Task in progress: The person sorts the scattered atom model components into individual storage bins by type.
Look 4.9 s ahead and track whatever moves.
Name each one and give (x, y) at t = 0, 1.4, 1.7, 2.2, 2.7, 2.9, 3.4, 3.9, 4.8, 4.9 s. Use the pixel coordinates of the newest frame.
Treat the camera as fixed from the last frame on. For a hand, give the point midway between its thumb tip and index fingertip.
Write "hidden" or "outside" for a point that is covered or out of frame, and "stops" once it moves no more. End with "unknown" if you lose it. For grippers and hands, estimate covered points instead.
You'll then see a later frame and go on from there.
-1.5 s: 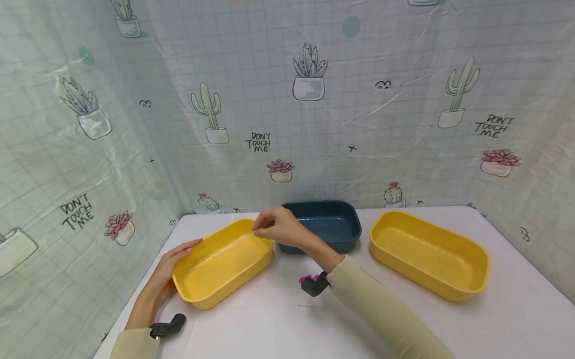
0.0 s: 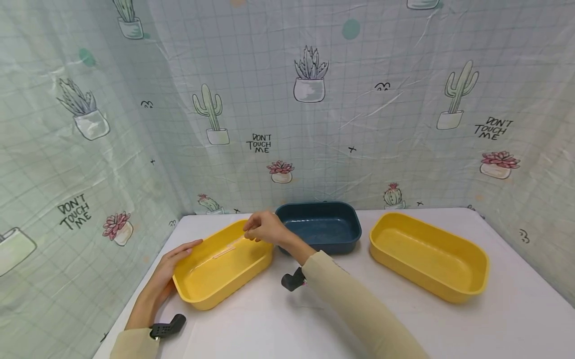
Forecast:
thin white stick: (236, 240) (221, 252) stops
right hand: (242, 234) (228, 245) (229, 247) (232, 249) (232, 249) (232, 249) (231, 248) (231, 246) (224, 238) (228, 239)

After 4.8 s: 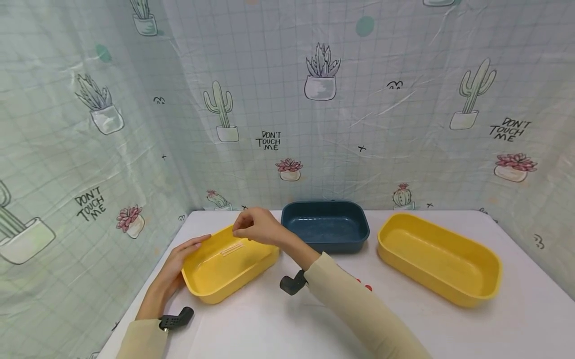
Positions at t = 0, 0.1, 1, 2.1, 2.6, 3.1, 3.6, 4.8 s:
right hand: (232, 234) (236, 235) (294, 255) (326, 293) (328, 298) (328, 306) (327, 307) (326, 300)

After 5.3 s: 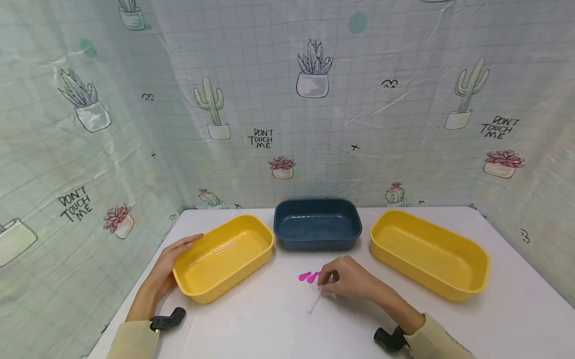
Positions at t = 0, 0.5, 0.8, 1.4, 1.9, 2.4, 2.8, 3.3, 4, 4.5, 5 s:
thin white stick: (316, 300) (315, 298) (313, 295) (311, 278) (300, 260) (283, 249) (271, 246) (250, 242) (232, 243) (228, 243) (224, 248)
right hand: (319, 290) (318, 288) (317, 284) (314, 271) (303, 254) (289, 243) (277, 241) (257, 238) (239, 237) (233, 237) (229, 239)

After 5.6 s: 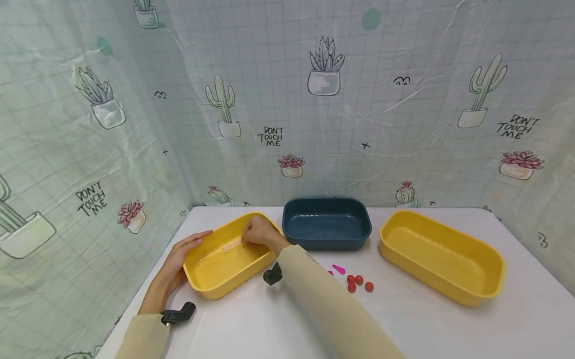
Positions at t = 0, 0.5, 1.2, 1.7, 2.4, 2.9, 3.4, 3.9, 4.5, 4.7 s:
left hand: (205, 237) (205, 237) (204, 237) (205, 237) (205, 236) (205, 236) (205, 236) (201, 235) (197, 220) (210, 215)
right hand: (241, 243) (242, 245) (243, 245) (240, 243) (243, 238) (262, 242) (288, 249) (317, 251) (339, 256) (340, 259)

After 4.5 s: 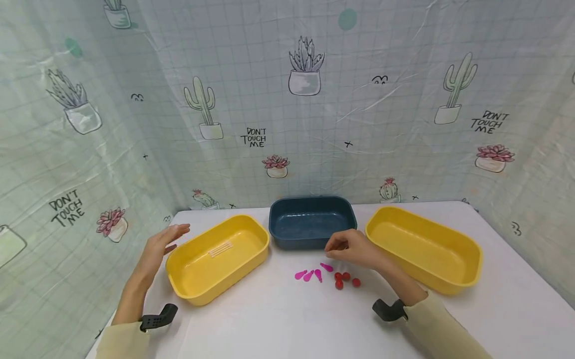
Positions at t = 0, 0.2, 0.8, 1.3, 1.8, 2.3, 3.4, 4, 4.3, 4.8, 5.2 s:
left hand: (180, 225) (193, 219) (261, 234) (280, 244) (279, 238) (279, 230) (280, 226) (278, 223) unknown
right hand: (325, 254) (326, 257) (326, 261) (324, 264) (322, 266) (321, 267) (323, 270) (323, 267) (323, 265) (321, 260) (322, 251)

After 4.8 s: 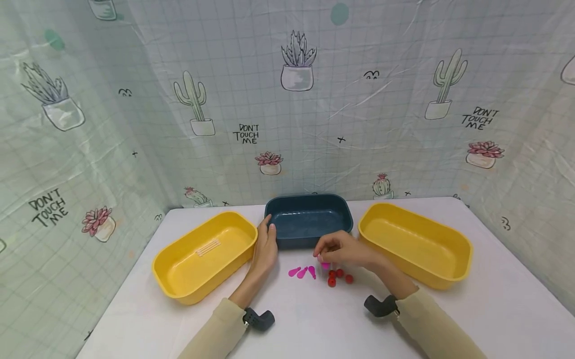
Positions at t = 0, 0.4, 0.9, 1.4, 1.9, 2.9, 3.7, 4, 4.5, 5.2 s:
pink teardrop-shaped piece: (324, 262) (325, 255) (318, 239) (304, 216) (291, 207) (288, 215) (287, 226) stops
right hand: (315, 258) (315, 249) (309, 233) (297, 210) (285, 201) (284, 210) (283, 222) (283, 223) (283, 223) (288, 216)

